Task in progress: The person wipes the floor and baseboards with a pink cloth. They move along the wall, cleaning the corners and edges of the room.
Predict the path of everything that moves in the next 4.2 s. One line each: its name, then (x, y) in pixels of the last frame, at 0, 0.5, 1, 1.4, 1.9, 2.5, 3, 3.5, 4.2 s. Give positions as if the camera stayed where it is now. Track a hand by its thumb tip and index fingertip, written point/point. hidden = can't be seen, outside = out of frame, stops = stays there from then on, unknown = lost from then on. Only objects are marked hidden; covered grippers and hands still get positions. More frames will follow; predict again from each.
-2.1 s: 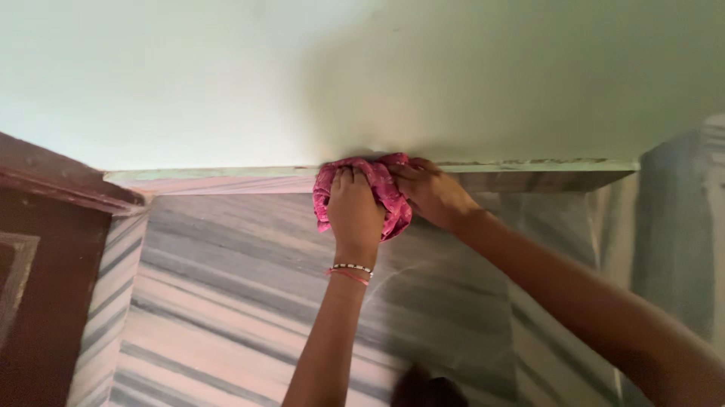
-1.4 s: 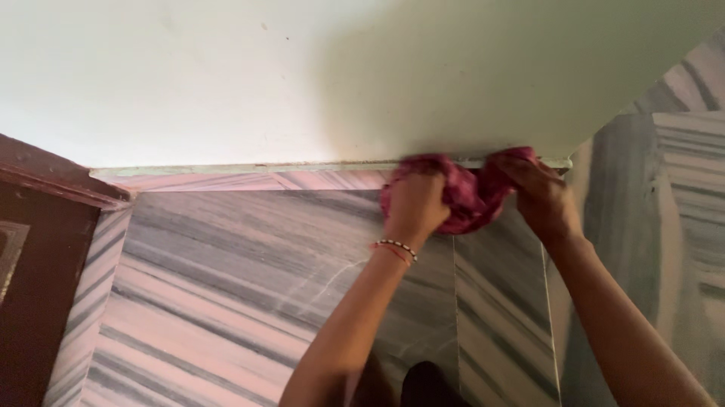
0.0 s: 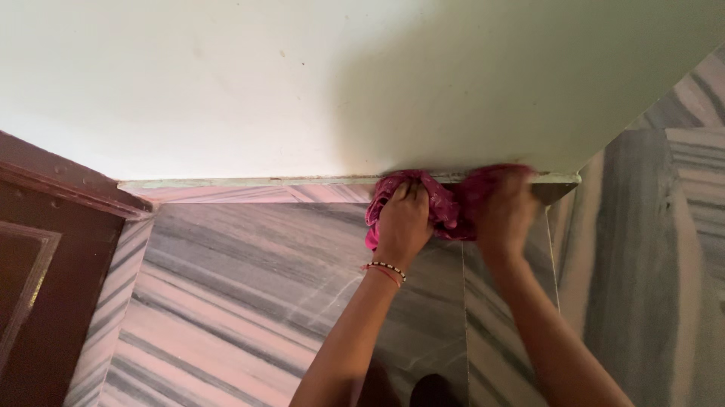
pink patterned cloth: (445, 206) (438, 205) (420, 193) (471, 198) (406, 214) (302, 223) (229, 205) (156, 205) (108, 192)
left hand: (421, 213)/(421, 188) (372, 196)/(364, 181) (411, 205)/(404, 192) (414, 209)/(397, 184) (379, 212)/(383, 189) (237, 217)/(222, 214) (238, 184)/(185, 194) (147, 176)/(86, 186) (107, 159)/(40, 159)
right hand: (495, 194)/(511, 169) (545, 182)/(547, 169) (450, 202)/(443, 175) (574, 192)/(582, 175) (439, 198)/(436, 181) (381, 231)/(364, 207) (268, 246)/(240, 208) (202, 239)/(162, 200) (145, 216)/(102, 182)

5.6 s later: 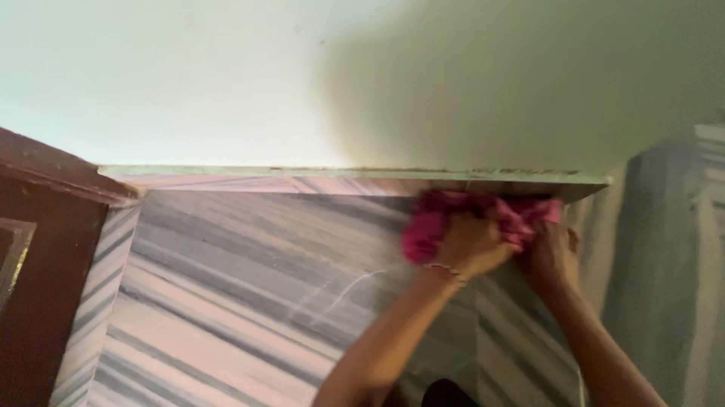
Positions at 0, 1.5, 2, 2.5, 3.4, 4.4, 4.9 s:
pink patterned cloth: (481, 222) (691, 225) (671, 260) (724, 219) outside outside (681, 276)
left hand: (518, 246)/(494, 210) (555, 209)/(559, 179) outside outside outside/(716, 69) (712, 49)/(704, 48) (717, 55)/(708, 52)
right hand: (517, 247)/(529, 223) (678, 228)/(683, 224) (580, 223)/(626, 192) (630, 200)/(691, 174) (714, 248)/(694, 227) outside (676, 309)/(720, 263)

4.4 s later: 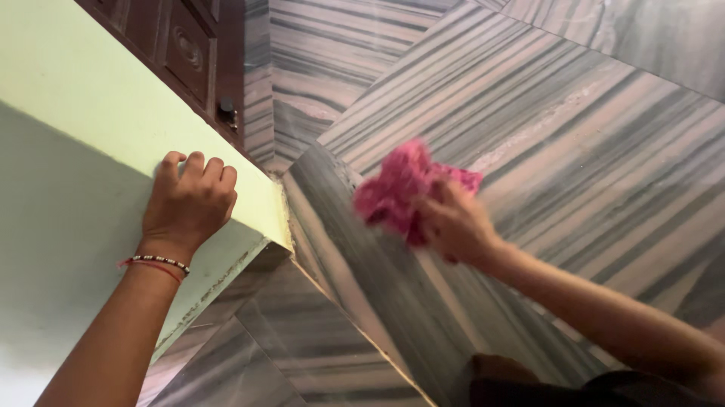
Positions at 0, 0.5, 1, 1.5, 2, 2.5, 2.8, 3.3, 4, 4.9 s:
pink patterned cloth: (411, 192) (400, 250) (523, 129) (491, 220) (580, 150) (565, 243) (580, 179) (593, 309) (655, 279) outside
left hand: (224, 181)/(217, 185) (229, 182)/(221, 185) (229, 181)/(222, 184) (284, 196)/(279, 194) (358, 194)/(354, 185) (439, 201)/(437, 194) (485, 218)/(481, 206) (505, 221)/(499, 214) (537, 222)/(523, 212) (592, 269)/(608, 225)
right hand: (423, 214)/(412, 194) (418, 268)/(403, 226) (531, 148)/(544, 120) (464, 261)/(466, 208) (571, 173)/(575, 138) (556, 283)/(546, 235) (568, 208)/(563, 168) (603, 335)/(594, 300) (669, 303)/(670, 270) outside

